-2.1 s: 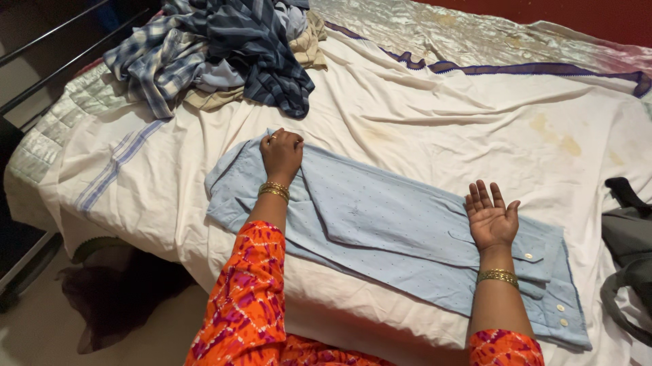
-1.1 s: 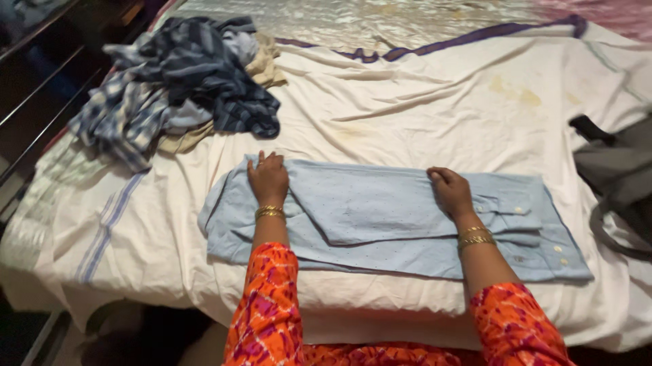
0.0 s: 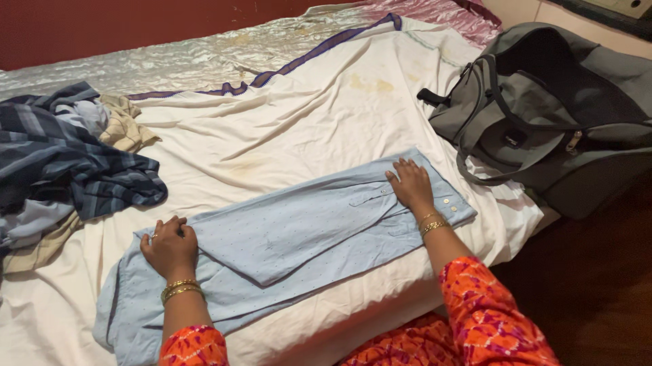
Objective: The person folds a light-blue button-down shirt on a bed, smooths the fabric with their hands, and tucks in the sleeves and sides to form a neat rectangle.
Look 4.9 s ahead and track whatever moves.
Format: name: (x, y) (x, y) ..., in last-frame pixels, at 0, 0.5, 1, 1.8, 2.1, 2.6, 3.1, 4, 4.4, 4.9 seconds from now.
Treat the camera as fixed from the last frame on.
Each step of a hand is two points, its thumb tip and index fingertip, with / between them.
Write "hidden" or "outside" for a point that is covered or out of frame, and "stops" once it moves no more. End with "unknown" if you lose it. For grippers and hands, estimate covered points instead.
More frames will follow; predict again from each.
light-blue button-down shirt: (290, 244) (292, 249) (291, 244) (295, 249) (297, 249) (294, 248) (306, 238) (299, 247) (303, 245) (306, 239)
left hand: (181, 226)/(184, 222) (185, 228)/(182, 225) (181, 225)/(177, 222) (184, 226)/(180, 227) (184, 226)/(180, 227) (181, 227)/(178, 227) (181, 225)/(177, 225) (169, 235)/(173, 226) (177, 232)/(172, 214) (302, 219)/(288, 204)
right hand: (388, 173)/(395, 163) (412, 169)/(419, 165) (409, 149)/(413, 148) (405, 160)/(408, 159) (397, 162)/(403, 163) (393, 159)/(399, 161) (395, 158)/(401, 161) (393, 158)/(398, 159) (397, 159)/(399, 157) (399, 158)/(402, 158)

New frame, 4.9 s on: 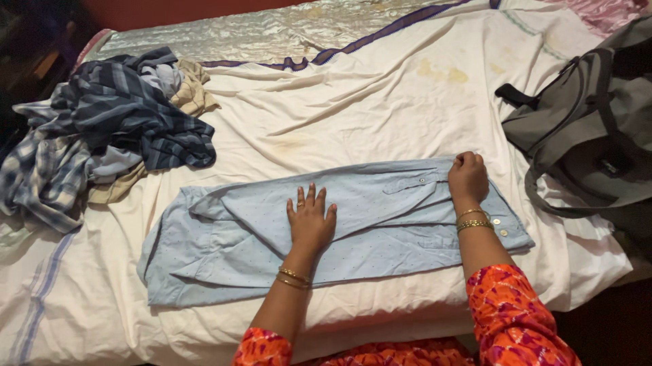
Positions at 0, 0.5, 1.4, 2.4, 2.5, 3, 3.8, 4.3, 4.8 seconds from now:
light-blue button-down shirt: (336, 226) (334, 227) (324, 231) (325, 230) (320, 229) (293, 226) (277, 233) (275, 233) (270, 233)
left hand: (333, 206)/(323, 188) (335, 205)/(325, 188) (336, 207)/(328, 191) (328, 208)/(323, 192) (306, 201)/(307, 185) (247, 194)/(281, 177) (293, 200)/(299, 196) (283, 212)/(285, 205) (276, 235)/(267, 218)
right hand: (456, 159)/(460, 160) (455, 191)/(463, 186) (411, 295)/(418, 279) (427, 212)/(442, 195) (425, 207)/(439, 190) (335, 204)/(338, 183) (409, 164)/(391, 159) (401, 163)/(388, 157) (399, 162)/(387, 156)

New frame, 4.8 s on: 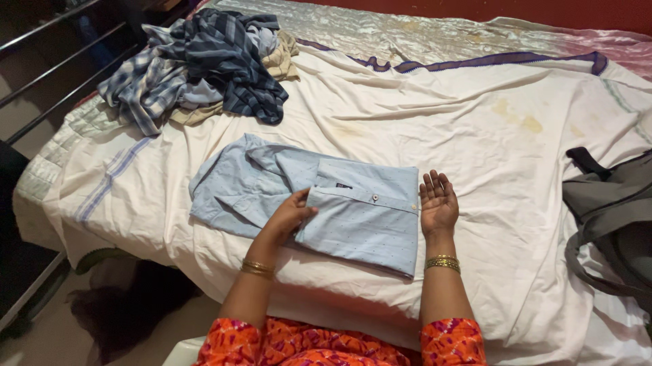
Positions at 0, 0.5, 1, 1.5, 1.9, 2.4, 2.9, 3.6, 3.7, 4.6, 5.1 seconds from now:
left hand: (316, 206)/(312, 190) (389, 226)/(385, 199) (348, 202)/(318, 178) (325, 198)/(316, 194) (320, 189)/(314, 187) (322, 188)/(310, 186) (317, 186)/(310, 187) (319, 189)/(315, 186) (319, 188)/(316, 186) (324, 192)/(313, 192) (313, 188)/(306, 185)
right hand: (450, 184)/(440, 175) (448, 185)/(439, 176) (449, 184)/(439, 175) (448, 184)/(439, 174) (447, 186)/(439, 176) (451, 190)/(443, 179) (400, 192)/(409, 182) (321, 198)/(338, 179) (323, 198)/(342, 179) (378, 203)/(410, 191) (397, 220)/(405, 218)

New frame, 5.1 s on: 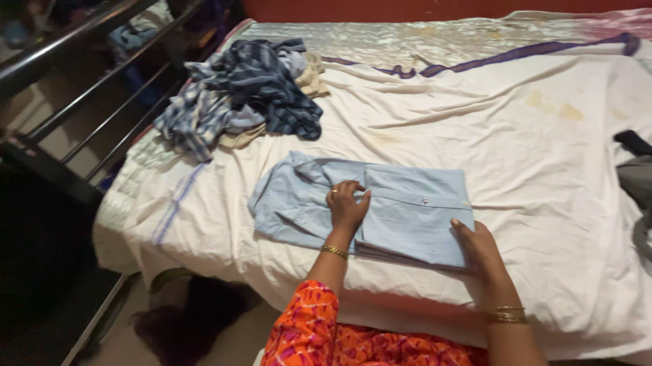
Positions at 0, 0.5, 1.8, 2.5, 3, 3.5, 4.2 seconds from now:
light-blue button-down shirt: (365, 210) (474, 213) (408, 219) (461, 104) (430, 191) (429, 190) (425, 191)
left hand: (369, 192)/(362, 190) (322, 197)/(318, 197) (334, 189)/(356, 191) (455, 136)/(466, 122) (419, 246)/(426, 234) (378, 197)/(370, 192) (372, 194)/(367, 195)
right hand: (455, 220)/(461, 218) (582, 208)/(585, 207) (428, 225)/(453, 205) (541, 212)/(518, 203) (538, 211)/(519, 202) (499, 209)/(497, 204) (477, 218)/(480, 207)

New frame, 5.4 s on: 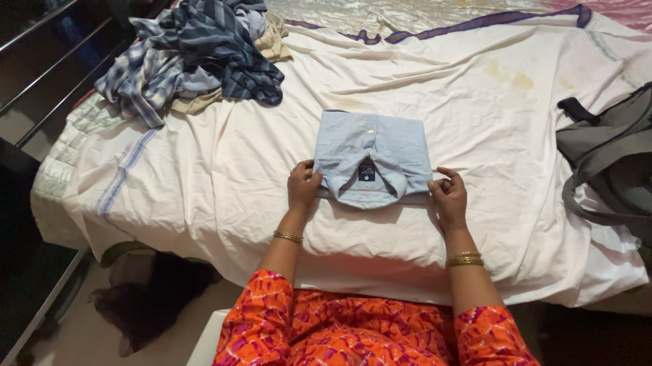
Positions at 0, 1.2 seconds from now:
left hand: (320, 173)/(319, 167) (372, 157)/(367, 141)
right hand: (429, 183)/(437, 170) (373, 168)/(381, 158)

